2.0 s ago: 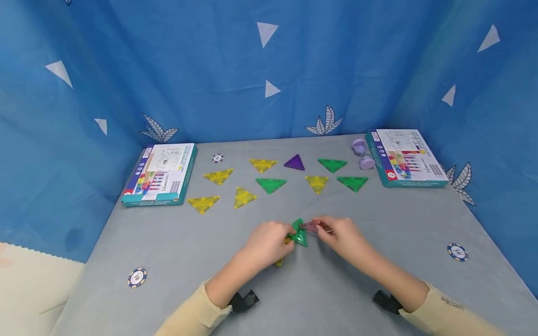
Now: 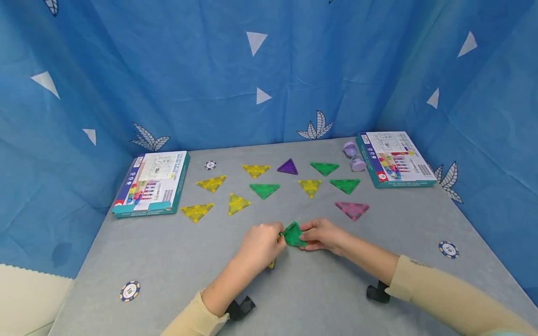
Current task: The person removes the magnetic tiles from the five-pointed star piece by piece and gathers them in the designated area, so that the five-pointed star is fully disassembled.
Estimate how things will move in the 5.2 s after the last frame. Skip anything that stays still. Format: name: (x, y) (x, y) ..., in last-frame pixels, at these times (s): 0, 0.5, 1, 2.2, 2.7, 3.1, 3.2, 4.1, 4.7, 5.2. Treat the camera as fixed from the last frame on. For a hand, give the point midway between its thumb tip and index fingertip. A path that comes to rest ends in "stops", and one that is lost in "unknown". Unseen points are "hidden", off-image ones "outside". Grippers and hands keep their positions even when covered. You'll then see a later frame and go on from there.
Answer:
teal equilateral triangle tile: (295, 236) (316, 214) stops
green right triangle tile: (287, 231) (288, 233) (288, 234) (287, 240) (287, 209) (280, 213) stops
yellow triangular magnetic tile: (280, 241) (278, 239) (279, 240) hidden (274, 250) (275, 251) (276, 251) (274, 254) (271, 254) (269, 248)
yellow triangular magnetic tile: (272, 264) (271, 266) (272, 266) hidden hidden hidden hidden hidden (262, 259) (262, 253)
left hand: (283, 239) (285, 240) (285, 240) (275, 255) (273, 256) (275, 256) (275, 257) (274, 260) (263, 261) (261, 260)
right hand: (300, 236) (323, 215) (323, 209) (291, 243) (295, 213) (285, 208) (282, 208) (271, 254) (268, 263) (274, 258)

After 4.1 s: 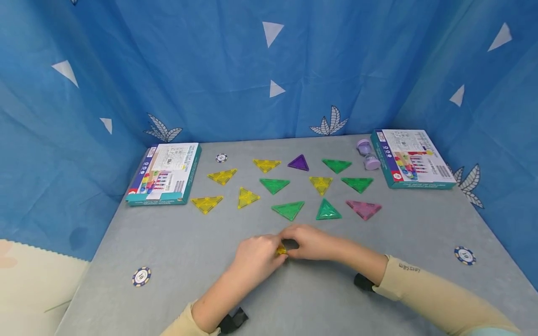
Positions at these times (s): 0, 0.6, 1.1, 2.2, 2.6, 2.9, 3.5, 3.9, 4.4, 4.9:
yellow triangular magnetic tile: (282, 250) (279, 250) (277, 244) (251, 221) stops
yellow triangular magnetic tile: hidden (269, 254) (270, 248) (268, 250) (268, 250) (271, 252) (272, 235) (229, 232) (203, 231) (204, 230)
purple triangular magnetic tile: hidden hidden hidden (273, 246) (275, 246) (276, 244) (289, 239) (298, 244) stops
left hand: (282, 256) (271, 257) (268, 256) (268, 257) (268, 257) (274, 257) (269, 240) (226, 233) (198, 230) (197, 231)
right hand: (279, 250) (275, 259) (281, 255) (261, 214) (275, 236) (277, 253) (298, 245) (307, 245) stops

